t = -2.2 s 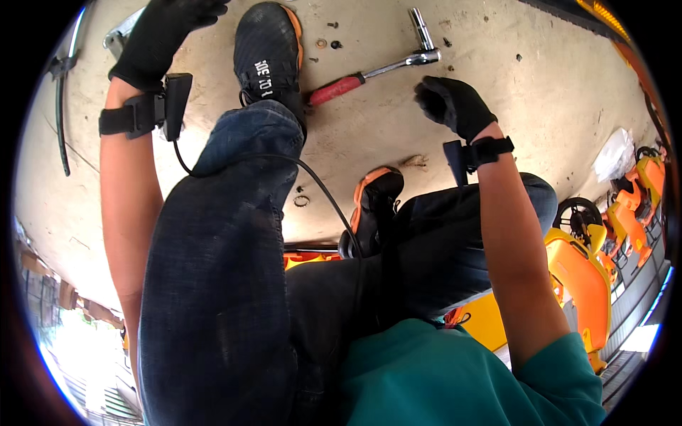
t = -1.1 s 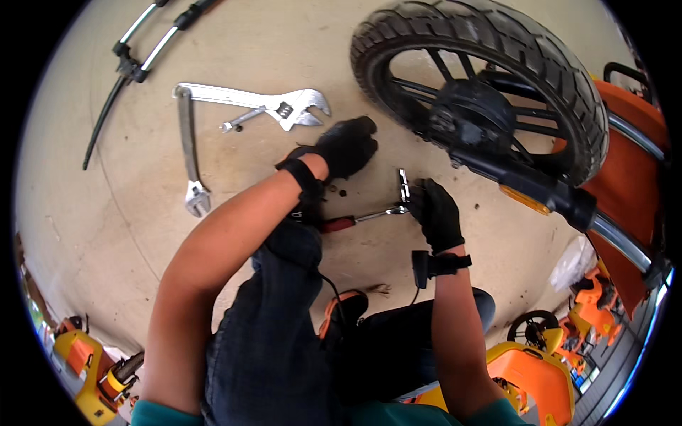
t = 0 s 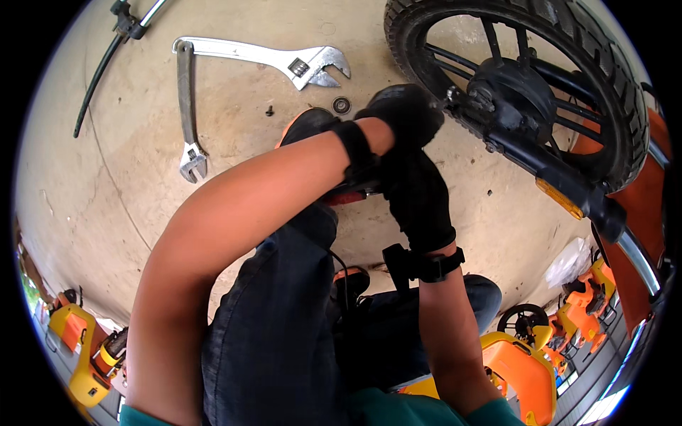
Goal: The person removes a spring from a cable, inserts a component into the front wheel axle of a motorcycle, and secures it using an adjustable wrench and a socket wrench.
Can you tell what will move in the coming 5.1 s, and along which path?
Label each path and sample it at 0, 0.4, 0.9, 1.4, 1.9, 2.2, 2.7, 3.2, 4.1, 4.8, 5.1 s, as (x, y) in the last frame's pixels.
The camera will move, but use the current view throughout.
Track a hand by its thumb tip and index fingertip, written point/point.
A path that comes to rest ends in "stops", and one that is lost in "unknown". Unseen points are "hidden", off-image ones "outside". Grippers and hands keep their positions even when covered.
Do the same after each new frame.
small silver combination wrench: (327, 67) (385, 81) (455, 108) (446, 94) (446, 98) (441, 98) (429, 104) (406, 142) stops
left hand: (432, 119)/(421, 119) (439, 128)/(433, 125) (440, 130)/(432, 118) (430, 89)/(434, 82) (429, 93)/(452, 86) (433, 96)/(451, 87) (420, 114)/(423, 102) (444, 113)/(443, 101) (415, 101)/(418, 87) (425, 98)/(415, 96) (427, 98)/(421, 88)
right hand: (388, 170)/(382, 149) (402, 159)/(405, 139) (402, 161)/(404, 138) (376, 93)/(382, 77) (410, 97)/(396, 79) (412, 97)/(399, 78) (402, 128)/(387, 116) (468, 159)/(467, 149) (562, 181)/(562, 172) (476, 150)/(470, 142) (444, 115)/(446, 107)

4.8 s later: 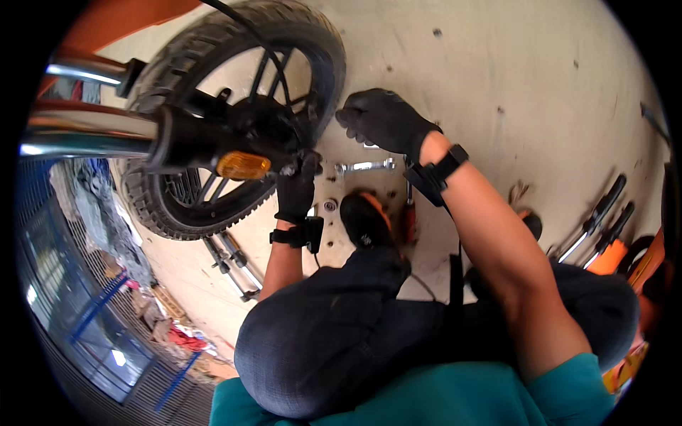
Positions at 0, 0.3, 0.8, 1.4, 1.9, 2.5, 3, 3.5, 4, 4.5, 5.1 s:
left hand: (314, 153)/(319, 153) (312, 154)/(307, 155) (313, 155)/(308, 153) (312, 155)/(311, 155) (311, 155)/(308, 150) (310, 153)/(308, 152) (298, 150)/(318, 153) (295, 148)/(306, 143) (294, 149)/(306, 148) (296, 147)/(306, 153) (298, 148)/(312, 149)
right hand: (338, 120)/(341, 115) (313, 154)/(313, 142) (298, 144)/(302, 136) (297, 128)/(304, 123) (301, 125)/(299, 115) (300, 126)/(301, 117) (300, 127)/(303, 116) (301, 127)/(302, 117) (298, 127)/(302, 115) (299, 125)/(303, 113) (304, 117)/(304, 108)

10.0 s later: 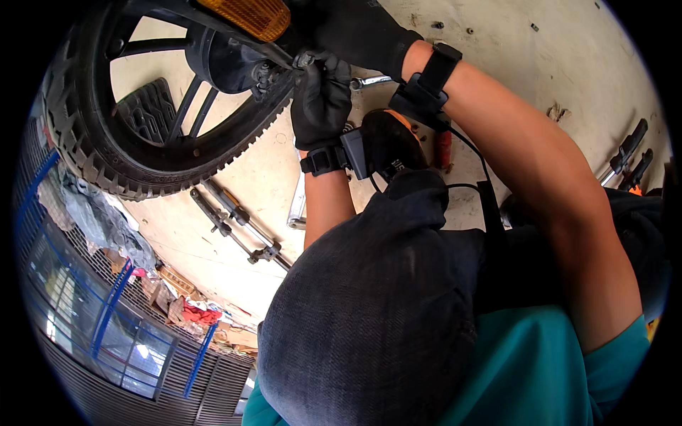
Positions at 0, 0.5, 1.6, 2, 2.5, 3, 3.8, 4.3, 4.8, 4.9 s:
left hand: (299, 63)/(318, 54) (305, 55)/(317, 68) (305, 54)/(318, 69) (307, 53)/(318, 62) (305, 59)/(327, 60) (308, 59)/(320, 57) (303, 58)/(318, 67) (300, 57)/(314, 63) (298, 64)/(313, 58) (293, 63)/(309, 60)
right hand: (301, 22)/(304, 13) (298, 18)/(306, 12) (295, 20)/(302, 14) (296, 22)/(298, 15) (293, 21)/(293, 14) (291, 25)/(284, 8) (301, 22)/(307, 14) (299, 21)/(299, 15) (302, 30)/(304, 21) (299, 31)/(300, 26)

